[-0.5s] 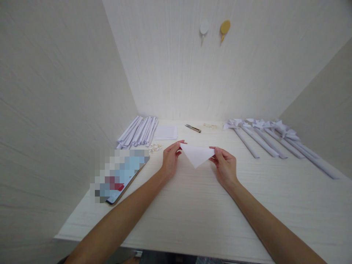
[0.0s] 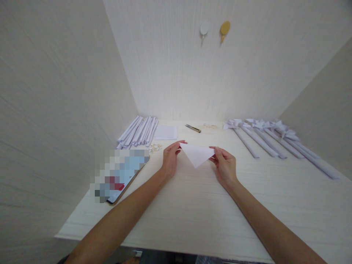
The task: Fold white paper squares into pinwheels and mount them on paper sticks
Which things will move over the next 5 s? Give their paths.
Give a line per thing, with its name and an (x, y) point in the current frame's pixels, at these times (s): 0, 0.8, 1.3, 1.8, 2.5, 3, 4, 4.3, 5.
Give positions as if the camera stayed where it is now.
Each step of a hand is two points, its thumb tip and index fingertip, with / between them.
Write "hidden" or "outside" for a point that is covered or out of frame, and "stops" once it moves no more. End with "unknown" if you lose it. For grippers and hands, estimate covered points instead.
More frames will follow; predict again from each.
white paper square: (197, 154) (196, 154) (197, 155) (198, 156) (198, 157) (199, 158) (210, 160) (205, 173) (205, 170)
left hand: (180, 143)/(184, 142) (180, 144)/(184, 142) (181, 143)/(185, 142) (183, 143)/(187, 144) (182, 143)/(186, 146) (184, 145)/(187, 149) (197, 154)/(194, 157) (205, 162)/(198, 169) (202, 159)/(196, 167)
right hand: (215, 147)/(210, 148) (213, 148)/(208, 148) (215, 145)/(207, 147) (217, 145)/(209, 149) (215, 145)/(209, 149) (214, 145)/(210, 149) (224, 144)/(218, 153) (212, 150)/(209, 159) (203, 153)/(207, 159)

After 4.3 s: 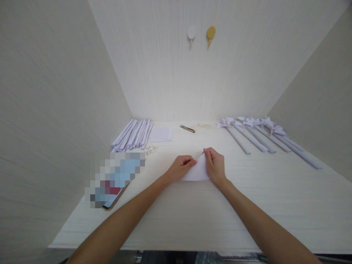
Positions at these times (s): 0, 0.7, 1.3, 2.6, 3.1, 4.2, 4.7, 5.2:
white paper square: (199, 172) (199, 168) (204, 165) (220, 150) (186, 158) (178, 156) (171, 150) (186, 168)
left hand: (198, 161)/(193, 168) (195, 158)/(191, 166) (188, 152)/(187, 161) (195, 157)/(185, 168) (183, 147)/(182, 151) (175, 143)/(173, 149) (166, 140)/(165, 145) (187, 149)/(184, 157)
right hand: (204, 149)/(202, 157) (196, 152)/(200, 157) (205, 149)/(209, 153) (225, 138)/(227, 144) (195, 154)/(197, 158) (190, 162)/(194, 168) (194, 162)/(199, 168) (187, 162)/(196, 168)

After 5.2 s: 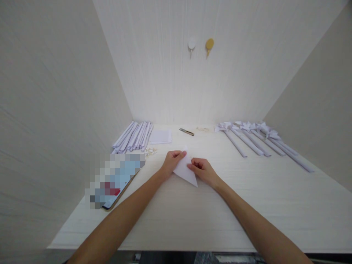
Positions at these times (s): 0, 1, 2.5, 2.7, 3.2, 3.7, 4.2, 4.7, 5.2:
white paper square: (185, 169) (174, 142) (178, 141) (179, 141) (177, 141) (180, 143) stops
metal thread snips: (187, 132) (186, 130) (199, 152) (193, 154) (190, 157) stops
left hand: (186, 151)/(184, 159) (176, 147)/(176, 148) (182, 148)/(179, 153) (182, 148)/(182, 152) (181, 148)/(181, 150) (183, 150)/(183, 150) stops
right hand: (187, 164)/(195, 170) (187, 132)/(190, 130) (198, 150)/(194, 156) (195, 154)/(189, 159) (189, 158)/(188, 164) (188, 159)/(189, 166) stops

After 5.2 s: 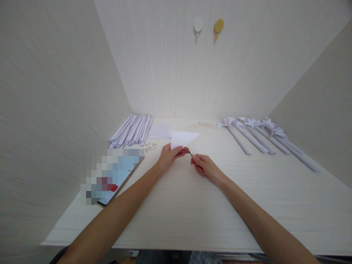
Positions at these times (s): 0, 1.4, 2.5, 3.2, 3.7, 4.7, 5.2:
white paper square: (181, 139) (183, 142) (183, 140) (189, 145) (197, 152) (193, 151) (193, 153)
metal thread snips: (193, 156) (194, 158) (193, 158) (215, 146) stops
left hand: (184, 147)/(186, 147) (185, 150)/(185, 148) (185, 148)/(185, 148) (187, 151)/(188, 156) (191, 159)/(190, 164) (193, 158)/(192, 160) (190, 153)/(192, 162)
right hand: (191, 156)/(192, 164) (192, 158)/(195, 166) (192, 157)/(194, 166) (210, 144)/(211, 153) (209, 145)/(212, 155) (205, 149)/(206, 151) (205, 151)/(206, 151)

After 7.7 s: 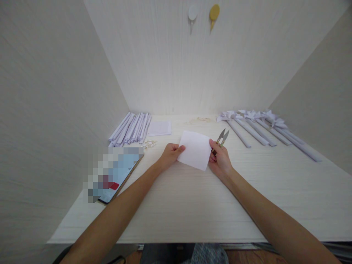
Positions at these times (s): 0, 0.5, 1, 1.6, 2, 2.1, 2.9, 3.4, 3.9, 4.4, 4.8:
white paper square: (195, 150) (200, 149) (191, 162) (185, 149) (183, 148) (183, 147) (182, 152) (185, 165) (192, 144) stops
metal thread snips: (221, 141) (226, 141) (213, 141) (208, 145) (208, 145) (209, 145) (212, 143) (211, 143) (224, 140) stops
left hand: (186, 146)/(179, 157) (187, 151)/(182, 152) (186, 145)/(183, 153) (175, 135)/(176, 143) unknown
right hand: (209, 139)/(212, 146) (215, 141)/(219, 147) (202, 146)/(207, 150) (195, 150)/(202, 155) (198, 150)/(203, 156) (198, 150)/(204, 156) (209, 141)/(201, 150) (199, 149)/(202, 152) (210, 140)/(213, 146) stops

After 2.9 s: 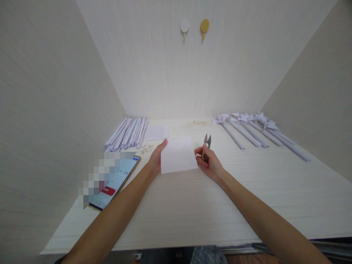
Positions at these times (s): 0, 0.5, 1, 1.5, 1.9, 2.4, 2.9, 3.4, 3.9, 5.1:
white paper square: (178, 155) (181, 168) (188, 148) (187, 149) (189, 149) (183, 142) (178, 134) (180, 119) (186, 123) (186, 122)
metal thread snips: (206, 146) (206, 147) (218, 143) (216, 143) (219, 143) (203, 150) (201, 151) (201, 151) (197, 153) (198, 154)
left hand: (169, 139)/(177, 145) (172, 142)/(182, 154) (179, 148)/(184, 146) (186, 152)/(185, 147) (186, 153)/(185, 151) (181, 146)/(180, 145) (181, 139)/(179, 134) (182, 126)/(178, 119) (188, 130)/(188, 129) (188, 130)/(188, 128)
right hand: (203, 144)/(197, 154) (195, 153)/(198, 156) (205, 144)/(208, 150) (204, 144)/(208, 150) (206, 143)/(209, 149) (190, 153)/(194, 155) (203, 144)/(194, 147) (202, 145)/(193, 151) (196, 148)/(189, 155) (196, 148)/(190, 153)

